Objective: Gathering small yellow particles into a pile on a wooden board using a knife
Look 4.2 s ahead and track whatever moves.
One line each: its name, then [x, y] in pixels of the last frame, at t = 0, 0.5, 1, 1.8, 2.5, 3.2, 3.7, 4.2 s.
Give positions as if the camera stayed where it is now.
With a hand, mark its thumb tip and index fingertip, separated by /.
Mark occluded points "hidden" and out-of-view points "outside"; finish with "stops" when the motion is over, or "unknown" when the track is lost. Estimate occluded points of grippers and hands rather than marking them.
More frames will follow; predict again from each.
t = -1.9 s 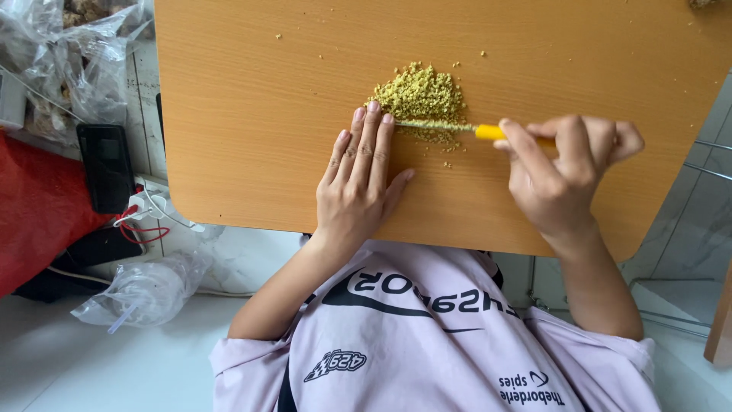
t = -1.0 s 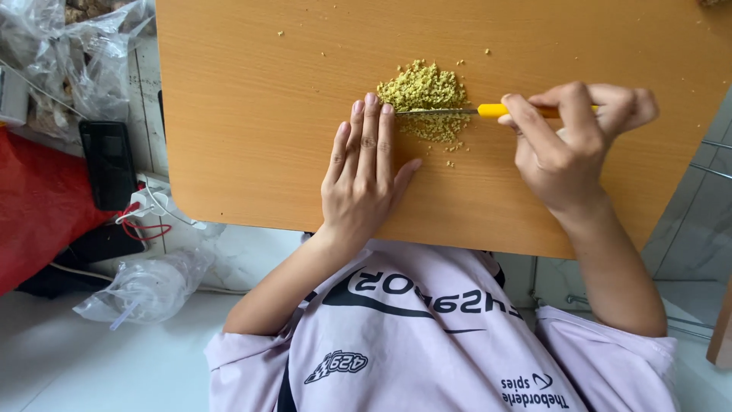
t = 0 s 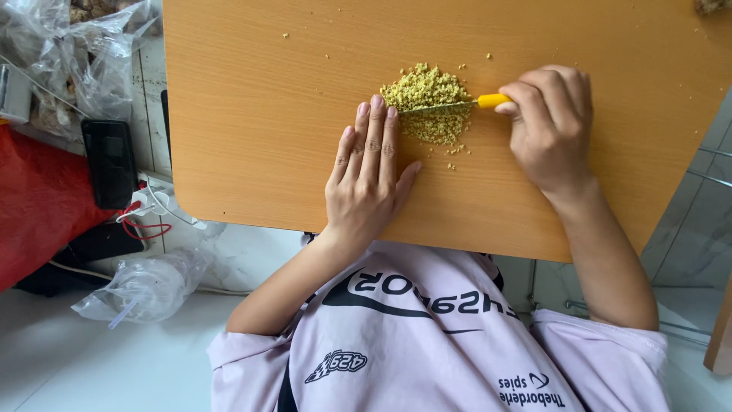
yellow-handled knife: [476, 102] [474, 92] [479, 94] [480, 94] [473, 119] [470, 151] [481, 126] [480, 101]
right hand: [508, 85]/[509, 91] [498, 86]/[503, 74] [506, 82]/[516, 80] [501, 79]/[520, 83] [489, 113]/[508, 118] [492, 152]/[502, 159] [515, 116]/[504, 121] [514, 80]/[505, 91]

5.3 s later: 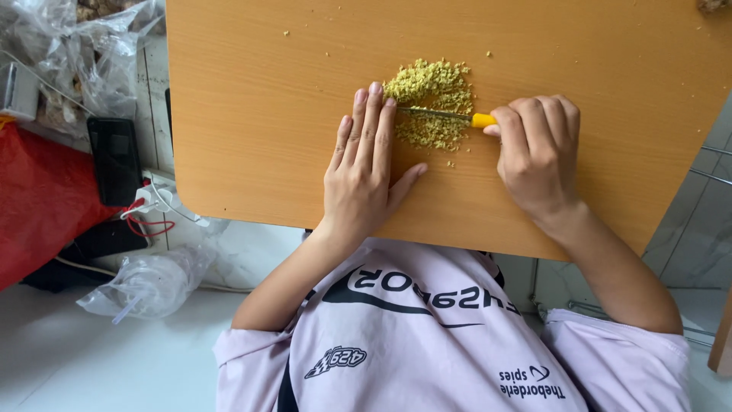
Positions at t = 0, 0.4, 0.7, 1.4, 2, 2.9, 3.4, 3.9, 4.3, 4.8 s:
yellow-handled knife: [471, 119] [473, 139] [460, 169] [450, 157] [454, 150] [460, 151] [464, 144] [468, 132] [466, 118] [463, 110]
left hand: [426, 158]/[388, 101] [423, 158]/[391, 105] [406, 153]/[392, 108] [371, 152]/[381, 100] [388, 150]/[383, 104] [391, 153]/[385, 109] [394, 154]/[384, 108] stops
right hand: [493, 107]/[498, 121] [496, 141]/[508, 143] [467, 178]/[485, 171] [461, 168]/[473, 155] [464, 163]/[476, 143] [470, 162]/[484, 151] [481, 154]/[491, 140] [482, 140]/[496, 129] [475, 119]/[488, 109] [478, 97]/[488, 105]

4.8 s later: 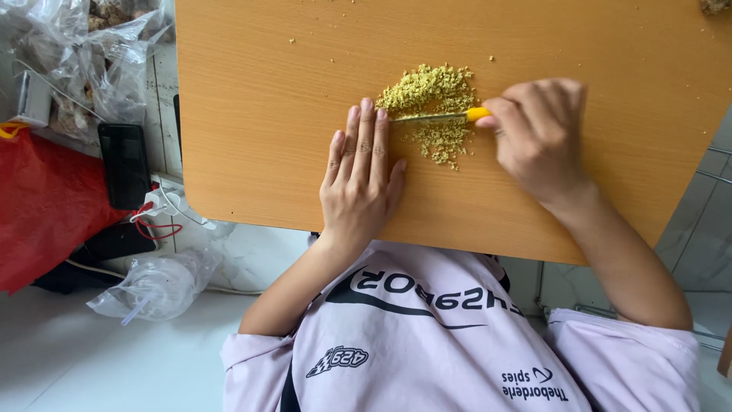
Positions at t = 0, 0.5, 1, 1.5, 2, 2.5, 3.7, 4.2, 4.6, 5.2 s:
yellow-handled knife: [465, 116] [478, 98] [471, 90] [461, 70] [463, 68] [465, 71] [468, 70] [474, 96] [468, 87] [449, 53]
right hand: [480, 103]/[489, 111] [499, 77]/[506, 87] [483, 74]/[496, 80] [467, 52]/[485, 55] [475, 43]/[491, 53] [478, 39]/[495, 54] [478, 47]/[492, 54] [484, 87]/[505, 85] [479, 79]/[498, 78] [449, 31]/[470, 33]

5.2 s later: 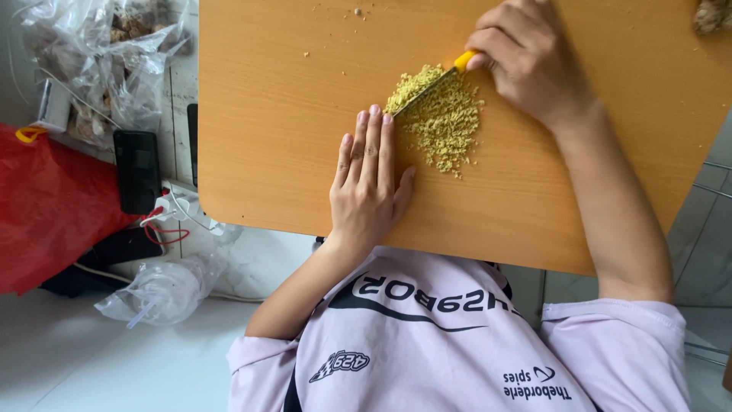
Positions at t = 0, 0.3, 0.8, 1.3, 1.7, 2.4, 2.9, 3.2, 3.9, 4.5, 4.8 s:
yellow-handled knife: [455, 68] [452, 65] [449, 62] [459, 73] [448, 63] [446, 63] [448, 68] [438, 51] [426, 47] [415, 39] [423, 48]
left hand: [410, 165]/[387, 119] [409, 162]/[383, 117] [409, 164]/[377, 118] [409, 168]/[381, 118] [407, 168]/[377, 119] [407, 166]/[375, 119] [410, 167]/[377, 120] [410, 164]/[376, 118] [410, 161]/[372, 116] [404, 157]/[365, 114] [401, 161]/[363, 118]
right hand: [456, 47]/[475, 50] [459, 44]/[474, 47] [470, 35]/[472, 46] [466, 66]/[483, 59] [455, 55]/[468, 48] [453, 54]/[467, 52] [459, 55]/[469, 48] [444, 34]/[453, 28] [435, 15]/[447, 25] [420, 17]/[433, 16] [433, 6]/[448, 22]

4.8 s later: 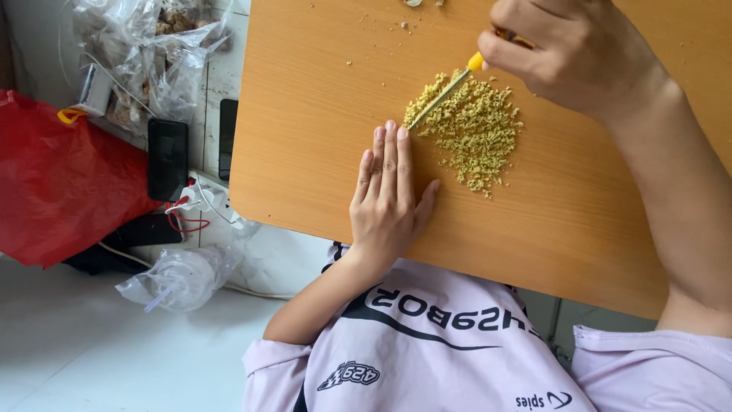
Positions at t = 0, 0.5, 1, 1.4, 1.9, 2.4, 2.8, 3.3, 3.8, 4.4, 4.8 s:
yellow-handled knife: [470, 69] [458, 65] [458, 67] [483, 95] [453, 59] [467, 74] [463, 58] [469, 64] [455, 45] [458, 51] [481, 62]
left hand: [435, 178]/[401, 132] [415, 171]/[393, 130] [417, 170]/[395, 129] [416, 177]/[404, 138] [412, 169]/[395, 129] [416, 167]/[396, 125] [418, 168]/[398, 124] [416, 167]/[407, 125] [417, 168]/[388, 120] [417, 166]/[396, 119] [421, 169]/[408, 124]
right hand: [485, 28]/[499, 45] [474, 26]/[491, 41] [465, 37]/[480, 41] [498, 83]/[494, 80] [468, 40]/[458, 40] [495, 46]/[482, 59] [510, 28]/[477, 36] [488, 42]/[480, 46] [485, 15]/[461, 26] [488, 26]/[461, 31] [509, 36]/[486, 44]

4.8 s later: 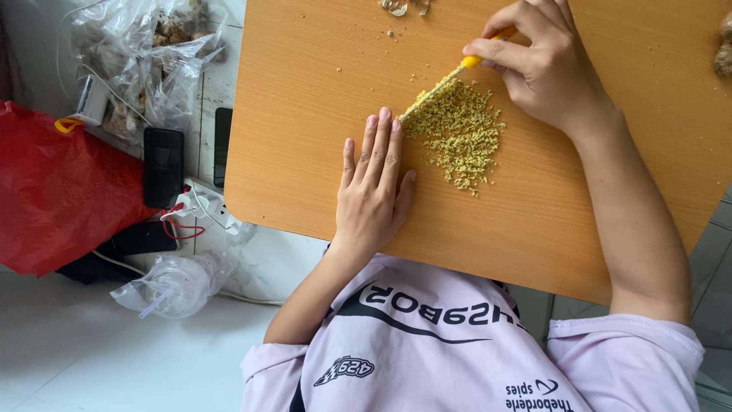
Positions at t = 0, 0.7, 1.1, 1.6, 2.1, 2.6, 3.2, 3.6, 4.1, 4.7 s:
yellow-handled knife: [462, 66] [462, 57] [472, 65] [471, 52] [570, 103] [539, 92] [529, 98] [504, 91] [459, 77] [467, 96]
pile of minced yellow ginger: [459, 129] [457, 131] [457, 133] [457, 133] [457, 133] [457, 133] [451, 135] [447, 137] [445, 139] [454, 137]
left hand: [409, 168]/[396, 125] [413, 168]/[386, 122] [410, 169]/[388, 125] [412, 170]/[388, 124] [413, 168]/[378, 121] [392, 171]/[331, 124] [384, 173]/[325, 124] [378, 173]/[312, 127] [379, 175]/[321, 128] [424, 180]/[386, 127]
right hand: [486, 43]/[466, 50] [486, 38]/[469, 43] [491, 49]/[477, 49] [489, 36]/[478, 39] [589, 106]/[585, 95] [556, 96]/[552, 81] [544, 95]/[540, 89] [521, 86]/[514, 82] [487, 71]/[464, 66] [499, 78]/[471, 85]

